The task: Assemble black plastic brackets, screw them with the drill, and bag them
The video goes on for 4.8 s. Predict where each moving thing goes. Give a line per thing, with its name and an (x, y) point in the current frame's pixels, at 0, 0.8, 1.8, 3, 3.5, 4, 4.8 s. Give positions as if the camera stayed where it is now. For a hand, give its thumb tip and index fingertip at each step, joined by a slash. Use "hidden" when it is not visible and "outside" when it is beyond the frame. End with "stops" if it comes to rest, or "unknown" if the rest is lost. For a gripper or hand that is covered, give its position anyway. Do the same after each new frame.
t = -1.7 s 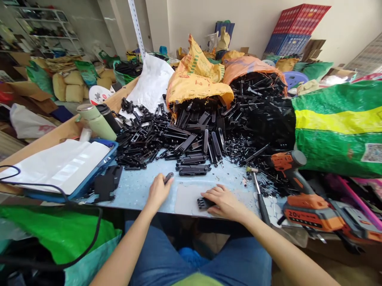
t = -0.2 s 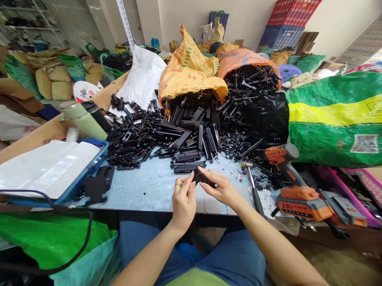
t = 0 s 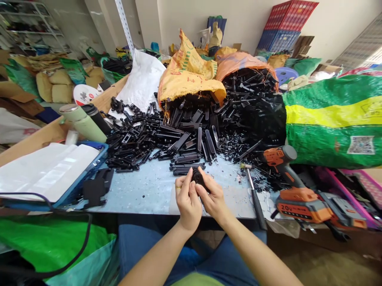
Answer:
black slotted bracket body: (199, 180) (198, 185) (190, 191) (187, 192) (194, 193) (201, 194) (199, 193)
black ball-end link: (193, 178) hidden (186, 205) hidden hidden (193, 203) (192, 204)
black forked bracket arm: hidden hidden (221, 204) (215, 196) (228, 203) stops
left hand: (191, 183)/(192, 169) (193, 191)/(206, 186) (202, 187)/(204, 181) (209, 206)/(205, 189) (238, 164)/(242, 162) (194, 175)/(194, 170) (185, 194)/(188, 185)
right hand: (200, 185)/(200, 167) (239, 140)/(237, 139) (221, 206)/(221, 200) (216, 200)/(218, 194) (237, 185)/(234, 182) (233, 157)/(231, 154) (217, 198)/(213, 196)

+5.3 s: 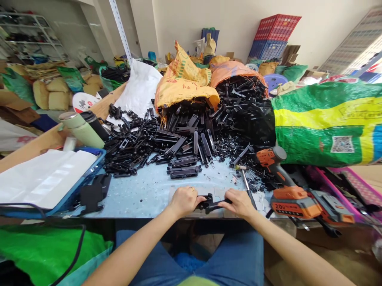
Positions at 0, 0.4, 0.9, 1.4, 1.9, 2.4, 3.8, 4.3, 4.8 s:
black slotted bracket body: (202, 201) (218, 233) (183, 178) (181, 181) stops
black forked bracket arm: (220, 204) (234, 236) hidden hidden hidden hidden hidden hidden hidden
black slotted bracket body: hidden (209, 141) (207, 140) (194, 183) (200, 207) (203, 199) (197, 200) (187, 198) (184, 202)
black ball-end link: hidden hidden hidden (132, 166) (190, 210) (181, 201) hidden hidden hidden
left hand: (204, 199)/(196, 199) (197, 234)/(212, 219) (190, 185)/(191, 174) (143, 164)/(143, 163) (199, 214)/(201, 211) (181, 202)/(182, 198) (193, 199)/(202, 194) (201, 203)/(203, 194) (208, 217)/(201, 201)
right hand: (220, 204)/(228, 203) (217, 197)/(198, 192) (204, 142)/(207, 142) (198, 183)/(197, 172) (201, 209)/(197, 201) (203, 204)/(199, 191) (240, 150)/(246, 140) (217, 212)/(215, 207) (215, 211)/(217, 207)

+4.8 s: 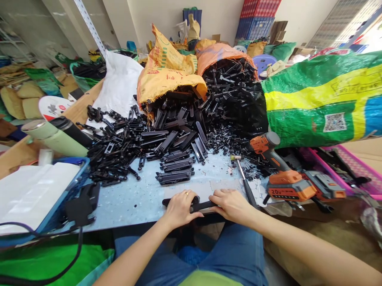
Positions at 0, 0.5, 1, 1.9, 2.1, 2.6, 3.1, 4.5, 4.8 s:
black slotted bracket body: (180, 201) (184, 192) (184, 192) (189, 193) (188, 193) (192, 195) (192, 198) (177, 189) (176, 190)
black forked bracket arm: (209, 204) (213, 198) (225, 196) (220, 196) (219, 195) (219, 195) (219, 195) hidden hidden
left hand: (205, 214)/(197, 198) (224, 174)/(226, 168) (238, 165)/(240, 166) (175, 189)/(176, 190) (173, 188)/(173, 188) (198, 205)/(197, 190) (204, 206)/(200, 193) (186, 192)/(188, 182) (189, 194)/(188, 180)
right hand: (211, 207)/(214, 203) (222, 197)/(222, 194) (251, 169)/(247, 168) (206, 195)/(201, 192) (207, 195)/(201, 190) (208, 204)/(204, 190) (210, 204)/(203, 191) (170, 151)/(173, 150) (170, 153)/(171, 150)

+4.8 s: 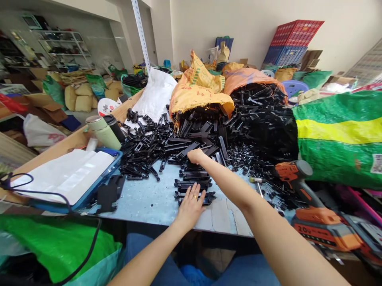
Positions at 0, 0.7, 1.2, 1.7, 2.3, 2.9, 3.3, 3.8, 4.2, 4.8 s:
black slotted bracket body: hidden (225, 175) (232, 213) (227, 213) (223, 205) (212, 218) (209, 213) (199, 212) (202, 213) (202, 212)
black ball-end link: hidden hidden (164, 167) (207, 202) (211, 198) (197, 222) hidden hidden hidden hidden
black forked bracket arm: hidden hidden hidden hidden hidden hidden hidden (254, 167) (230, 208) (227, 226)
left hand: (205, 207)/(206, 192) (187, 176)/(185, 169) (166, 169)/(164, 165) (210, 201)/(211, 190) (211, 204)/(214, 191) (195, 212)/(191, 199) (206, 216)/(217, 211) (214, 209)/(213, 193) (218, 203)/(216, 198) (224, 235)/(216, 209)
right hand: (191, 162)/(191, 159) (224, 161)/(225, 160) (229, 192)/(221, 188) (225, 196)/(218, 187) (219, 210)/(217, 190) (217, 183)/(213, 174) (231, 133)/(235, 129) (243, 171)/(241, 171) (235, 220)/(232, 212) (227, 232)/(226, 224)

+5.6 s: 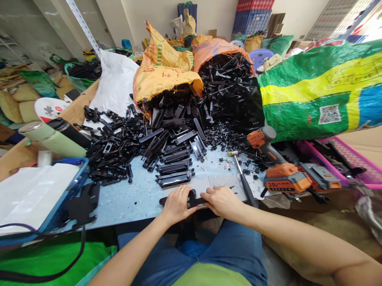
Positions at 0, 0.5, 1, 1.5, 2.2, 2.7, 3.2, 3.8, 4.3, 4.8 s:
orange and grey cordless drill: (275, 155) (275, 155) (275, 155) (275, 155) (275, 155) (275, 155) (275, 155) (275, 155) (274, 158) (267, 146)
black slotted bracket body: (176, 199) (180, 197) (184, 194) (184, 194) (186, 196) (189, 199) (216, 240) (173, 196) (175, 202) (175, 202)
black forked bracket arm: (209, 199) (212, 196) (218, 193) (218, 193) (219, 193) (217, 192) (229, 231) hidden hidden hidden
left hand: (200, 208)/(193, 191) (212, 193)/(208, 179) (213, 166)/(216, 166) (164, 193)/(171, 192) (177, 199)/(180, 189) (203, 204)/(198, 191) (186, 226)/(194, 231) (189, 175)/(184, 165) (189, 148)/(183, 148) (195, 158)/(185, 151)
right hand: (205, 204)/(206, 199) (211, 200)/(210, 194) (230, 157)/(227, 155) (209, 164)/(206, 161) (205, 199)/(200, 191) (207, 202)/(202, 189) (220, 214)/(219, 225) (246, 156)/(255, 146) (255, 147)/(261, 153) (239, 140)/(240, 139)

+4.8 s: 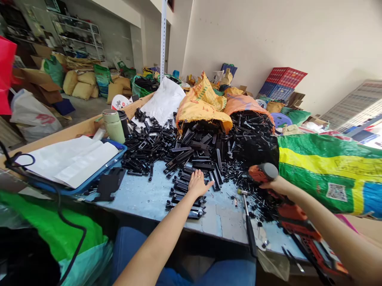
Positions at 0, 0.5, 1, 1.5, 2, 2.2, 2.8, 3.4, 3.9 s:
orange and grey cordless drill: (281, 196) (205, 158) (201, 160) (195, 170) (193, 181) (192, 184) (201, 195) (228, 168) hidden
left hand: (211, 182)/(202, 172) (213, 184)/(201, 172) (213, 185)/(202, 172) (206, 209)/(194, 189) (207, 210)/(195, 191) (207, 210)/(197, 192) (205, 220)/(198, 198) (200, 222)/(194, 193) (200, 222)/(193, 191)
right hand: (256, 182)/(256, 182) (194, 161)/(197, 160) (196, 168)/(198, 169) (190, 178)/(191, 177) (189, 192)/(190, 189) (187, 195)/(189, 190) (195, 205)/(192, 200) (218, 173)/(220, 173) unknown

